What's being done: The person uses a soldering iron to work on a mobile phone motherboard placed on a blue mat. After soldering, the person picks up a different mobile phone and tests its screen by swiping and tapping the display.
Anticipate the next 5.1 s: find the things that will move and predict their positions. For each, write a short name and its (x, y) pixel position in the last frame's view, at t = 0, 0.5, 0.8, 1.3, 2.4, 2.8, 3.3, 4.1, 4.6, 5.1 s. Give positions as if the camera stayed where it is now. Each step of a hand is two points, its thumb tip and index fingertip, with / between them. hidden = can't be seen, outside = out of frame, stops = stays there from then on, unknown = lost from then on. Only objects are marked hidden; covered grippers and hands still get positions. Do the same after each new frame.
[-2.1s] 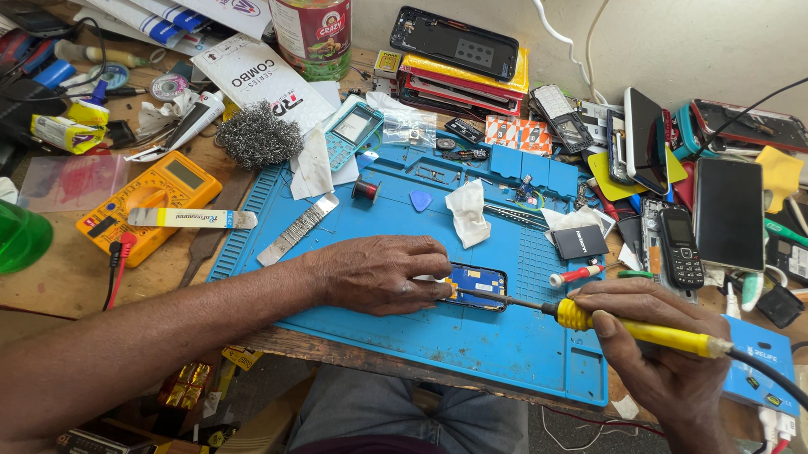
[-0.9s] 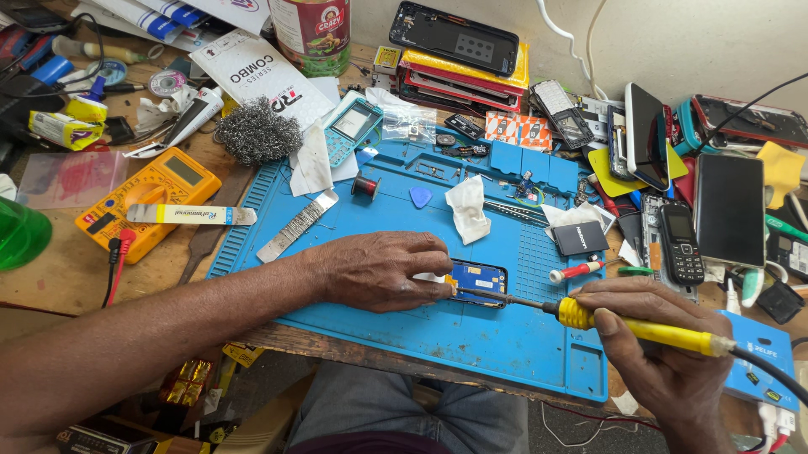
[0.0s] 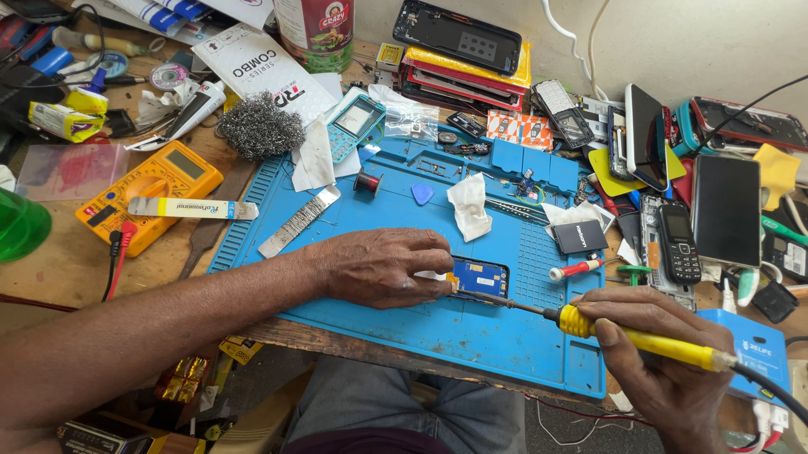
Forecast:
yellow-handled soldering iron: (582, 323) (579, 330) (581, 333) (579, 332) (667, 374) (577, 356) (558, 356) (544, 347) (555, 340) (556, 339)
opened phone with blue motherboard: (462, 279) (462, 278) (462, 279) (462, 277) (470, 249) (463, 243) stops
left hand: (428, 304)/(450, 290) (428, 304)/(450, 290) (428, 304)/(450, 290) (428, 303)/(450, 289) (464, 257)/(470, 235) (462, 256)/(462, 232) stops
right hand: (600, 317)/(595, 304) (595, 328)/(590, 310) (599, 331)/(592, 314) (595, 330)/(588, 313) (695, 399)/(685, 371) (577, 367)/(589, 347) (556, 364)/(568, 346) (540, 359)/(551, 336) (559, 350)/(566, 329) (559, 349)/(567, 328)

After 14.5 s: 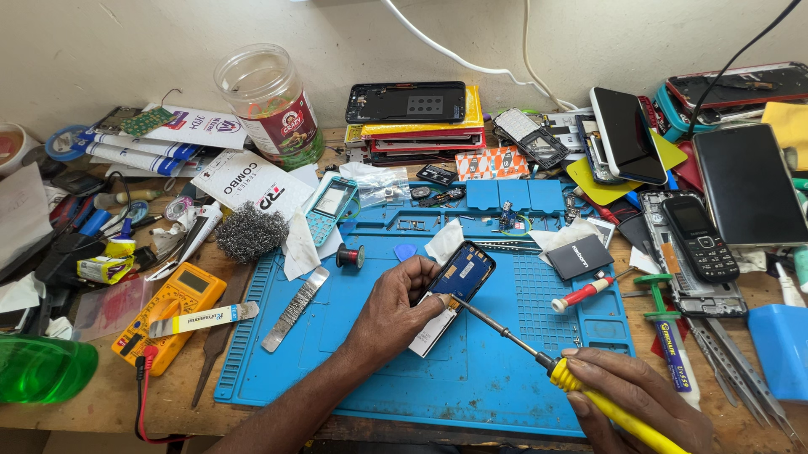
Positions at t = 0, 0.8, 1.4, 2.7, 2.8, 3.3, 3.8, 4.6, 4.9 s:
yellow-handled soldering iron: (568, 376) (566, 376) (571, 378) (574, 376) (588, 375) (648, 357) (597, 362) (557, 351) (573, 349)
opened phone with blue motherboard: (452, 294) (452, 294) (452, 293) (454, 293) (449, 291) (453, 321) (450, 318) stops
left hand: (447, 299)/(446, 284) (448, 299)/(445, 284) (448, 300)/(445, 284) (446, 299)/(447, 283) (443, 296)/(447, 279) (433, 352)/(455, 295) (426, 334)/(448, 296) (435, 332)/(450, 294) (433, 332)/(449, 295)
right hand: (573, 390)/(576, 360) (572, 393)/(574, 363) (577, 392)/(580, 363) (579, 391)/(584, 362) (597, 390)/(602, 362) (680, 376)/(673, 338) (614, 373)/(608, 347) (566, 351)/(560, 329) (583, 353)/(579, 328)

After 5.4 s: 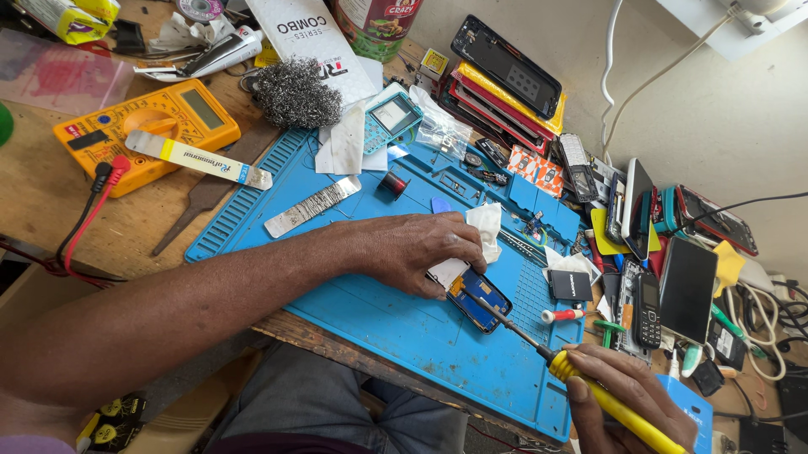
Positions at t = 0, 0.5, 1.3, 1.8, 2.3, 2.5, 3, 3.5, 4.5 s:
yellow-handled soldering iron: (567, 368) (572, 371) (568, 372) (567, 372) (566, 372) (564, 373) (563, 373) (583, 377) (572, 375)
right hand: (575, 373)/(581, 356) (584, 377)/(590, 358) (578, 376)/(583, 358) (577, 375)/(581, 357) (574, 378)/(580, 360) (574, 378)/(580, 360) (573, 377)/(580, 358) (594, 381)/(601, 364) (584, 377)/(588, 359)

